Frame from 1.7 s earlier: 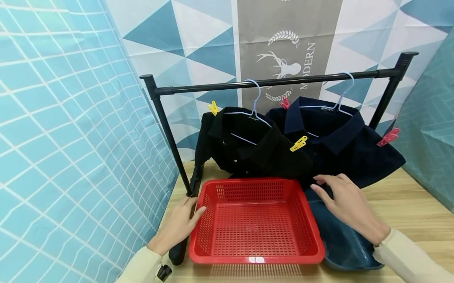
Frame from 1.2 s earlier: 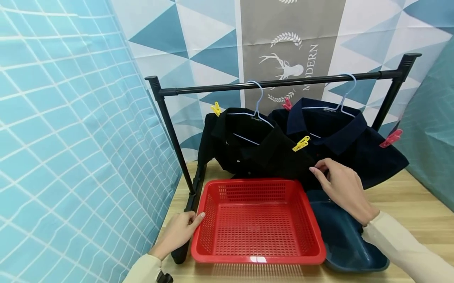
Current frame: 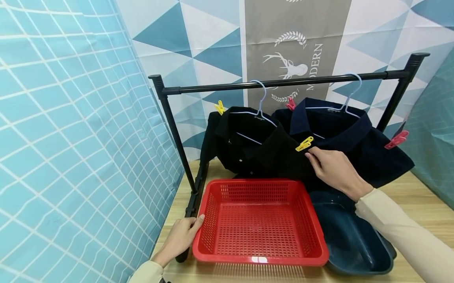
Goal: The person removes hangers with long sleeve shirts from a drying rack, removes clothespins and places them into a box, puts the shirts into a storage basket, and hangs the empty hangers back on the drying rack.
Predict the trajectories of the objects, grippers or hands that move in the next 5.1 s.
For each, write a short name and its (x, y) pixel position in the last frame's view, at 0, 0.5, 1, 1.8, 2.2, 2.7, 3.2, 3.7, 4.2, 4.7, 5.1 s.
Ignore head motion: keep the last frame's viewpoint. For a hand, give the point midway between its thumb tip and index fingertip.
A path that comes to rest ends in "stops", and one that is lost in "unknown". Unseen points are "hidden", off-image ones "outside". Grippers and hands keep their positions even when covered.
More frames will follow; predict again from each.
black collared shirt: (255, 149) (253, 151) (258, 147) (278, 153) (278, 158) (272, 187) (264, 207) (260, 212) (259, 216) stops
light blue wire hanger: (260, 112) (255, 113) (260, 99) (268, 87) (271, 88) (261, 133) (256, 164) (254, 177) (253, 192) stops
yellow clothespin: (305, 144) (302, 142) (314, 129) (335, 122) (346, 128) (329, 164) (318, 189) (315, 199) (311, 210) stops
yellow clothespin: (220, 108) (216, 110) (216, 103) (206, 98) (198, 103) (194, 148) (197, 180) (199, 194) (202, 209) stops
left hand: (198, 226) (198, 226) (197, 227) (194, 227) (193, 226) (192, 228) (192, 230) (191, 233) (187, 234) (164, 220) (179, 209)
right hand: (307, 159) (306, 159) (316, 142) (337, 137) (346, 145) (333, 181) (322, 205) (319, 214) (315, 224) stops

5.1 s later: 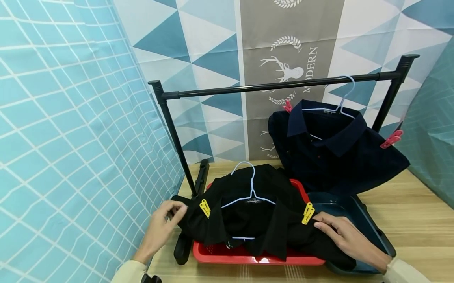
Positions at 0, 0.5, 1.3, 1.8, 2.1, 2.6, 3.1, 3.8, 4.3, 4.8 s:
yellow clothespin: (308, 213) (308, 213) (308, 213) (306, 210) (306, 211) (306, 213) (306, 213) (309, 208) (306, 203) (303, 200)
left hand: (179, 210) (195, 223) (194, 225) stops
right hand: (312, 226) (312, 225) (310, 218) (306, 209) (306, 210) (306, 212) (307, 210) (312, 203) (308, 198) (304, 197)

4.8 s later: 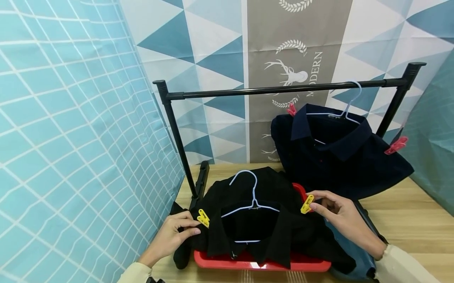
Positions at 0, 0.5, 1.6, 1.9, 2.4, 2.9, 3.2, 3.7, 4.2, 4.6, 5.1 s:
yellow clothespin: (307, 204) (310, 204) (314, 203) (315, 204) (321, 205) (327, 205) (331, 206) (338, 207) (343, 211) (344, 215) (344, 215)
right hand: (309, 201) (311, 201) (316, 201) (317, 202) (322, 202) (329, 201) (332, 201) (338, 203) (342, 207) (342, 211) (340, 217)

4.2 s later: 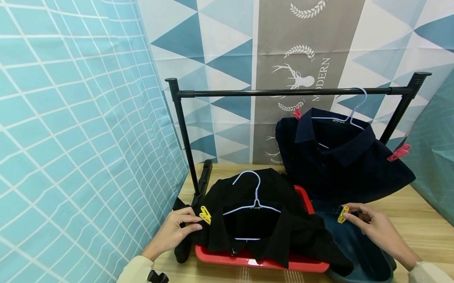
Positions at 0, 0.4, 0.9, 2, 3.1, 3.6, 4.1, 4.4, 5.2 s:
yellow clothespin: (343, 215) (346, 218) (346, 219) (348, 234) hidden (351, 245) stops
right hand: (342, 211) (342, 215) (340, 220) (340, 240) (341, 242) (333, 231) (323, 221) (316, 219) (292, 219)

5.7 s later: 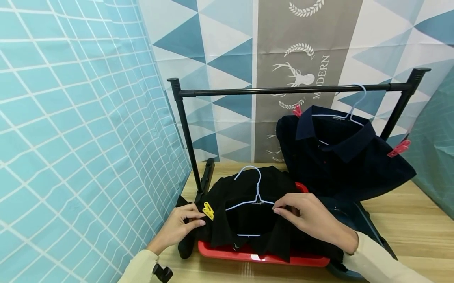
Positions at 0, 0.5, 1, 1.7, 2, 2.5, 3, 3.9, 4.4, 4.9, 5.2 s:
black collared shirt: (261, 218) (253, 221) (248, 224) (254, 231) (258, 236) (276, 195) (271, 206) (268, 209) stops
light blue wire hanger: (259, 198) (258, 198) (258, 190) (259, 186) (259, 189) (259, 197) stops
right hand: (273, 213) (257, 217) (241, 217) (221, 213) (214, 210) (206, 206) (198, 214) stops

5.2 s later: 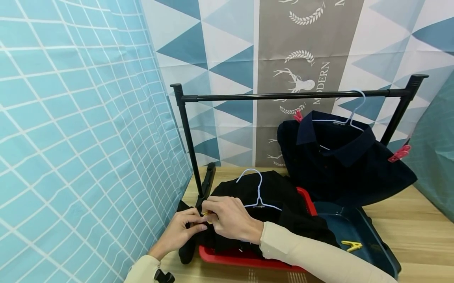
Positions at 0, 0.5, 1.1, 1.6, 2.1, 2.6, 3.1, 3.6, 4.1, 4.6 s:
black collared shirt: (270, 215) (270, 215) (276, 213) (281, 214) (284, 209) (250, 233) (256, 231) (258, 227) (260, 227) (262, 223)
yellow clothespin: (207, 212) (208, 214) (218, 219) (227, 218) (233, 216) (241, 215) (248, 214) (256, 212) (262, 213) (274, 211)
right hand: (202, 218) (200, 219) (210, 221) (219, 218) (226, 215) (235, 214) (243, 213) (251, 213) (257, 213) (269, 210)

